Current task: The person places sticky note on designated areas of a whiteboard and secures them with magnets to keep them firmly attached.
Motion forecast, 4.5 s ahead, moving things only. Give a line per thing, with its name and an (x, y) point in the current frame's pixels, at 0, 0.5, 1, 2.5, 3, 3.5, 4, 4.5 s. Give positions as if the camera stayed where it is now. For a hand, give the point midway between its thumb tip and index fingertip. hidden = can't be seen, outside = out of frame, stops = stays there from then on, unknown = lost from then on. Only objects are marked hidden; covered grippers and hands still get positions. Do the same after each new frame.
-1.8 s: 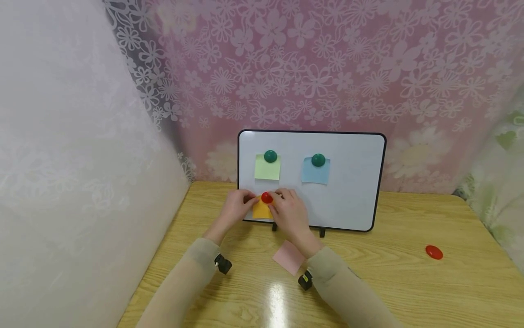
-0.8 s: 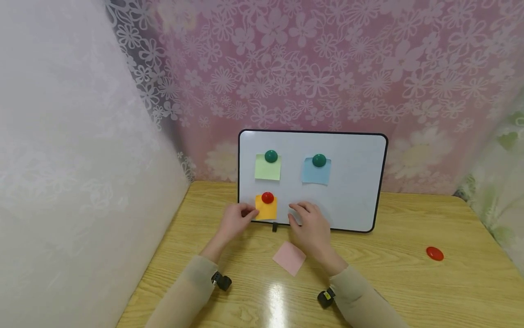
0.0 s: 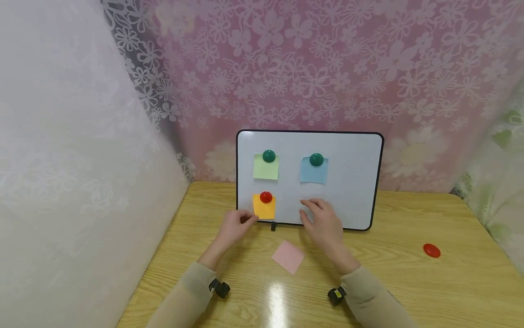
left hand: (263, 219) (260, 221) (267, 225) (294, 242) stops
right hand: (306, 207) (324, 207) (340, 213) (377, 228) (396, 233) (413, 237) (423, 239) (428, 241)

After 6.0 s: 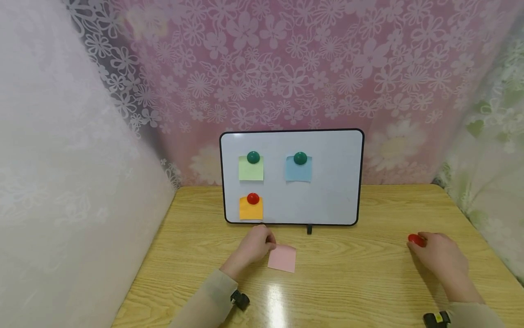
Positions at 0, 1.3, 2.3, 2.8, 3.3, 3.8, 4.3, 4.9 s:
red round magnet: (417, 241) (417, 240) (417, 240) (416, 240) (416, 240) (413, 240) (403, 239) (396, 237)
right hand: (418, 239) (418, 240) (418, 239) (418, 240) (418, 239) (415, 238) (405, 236) (398, 236)

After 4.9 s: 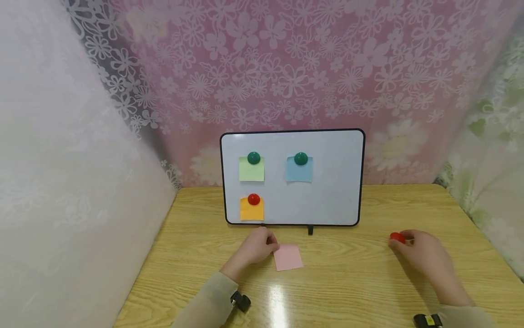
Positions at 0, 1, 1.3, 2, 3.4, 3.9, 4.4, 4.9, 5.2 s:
pink sticky note: (287, 257) (288, 247) (286, 246) (288, 242) (294, 242) (296, 240) (296, 238) (300, 234) (301, 230)
red round magnet: (398, 238) (386, 236) (380, 236) (367, 232) (342, 227) (336, 226) (329, 227) (318, 226) (314, 223)
left hand: (283, 246) (283, 236) (283, 234) (284, 230) (291, 228) (291, 227) (292, 226) (296, 222) (299, 218)
right hand: (400, 236) (387, 236) (382, 236) (368, 233) (344, 228) (339, 227) (332, 228) (322, 227) (317, 224)

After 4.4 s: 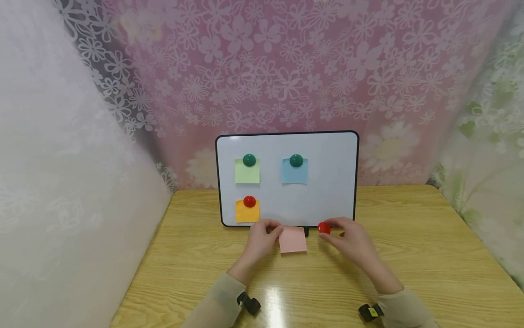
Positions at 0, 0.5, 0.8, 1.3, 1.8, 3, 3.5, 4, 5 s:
pink sticky note: (292, 240) (296, 235) (297, 232) (297, 226) (296, 223) (295, 217) stops
red round magnet: (324, 229) (314, 227) (309, 224) (303, 219) (300, 215) (300, 207) stops
left hand: (288, 227) (292, 223) (295, 220) (295, 213) (295, 210) (296, 205) stops
right hand: (327, 229) (317, 228) (313, 225) (307, 220) (304, 217) (303, 208) (303, 207) stops

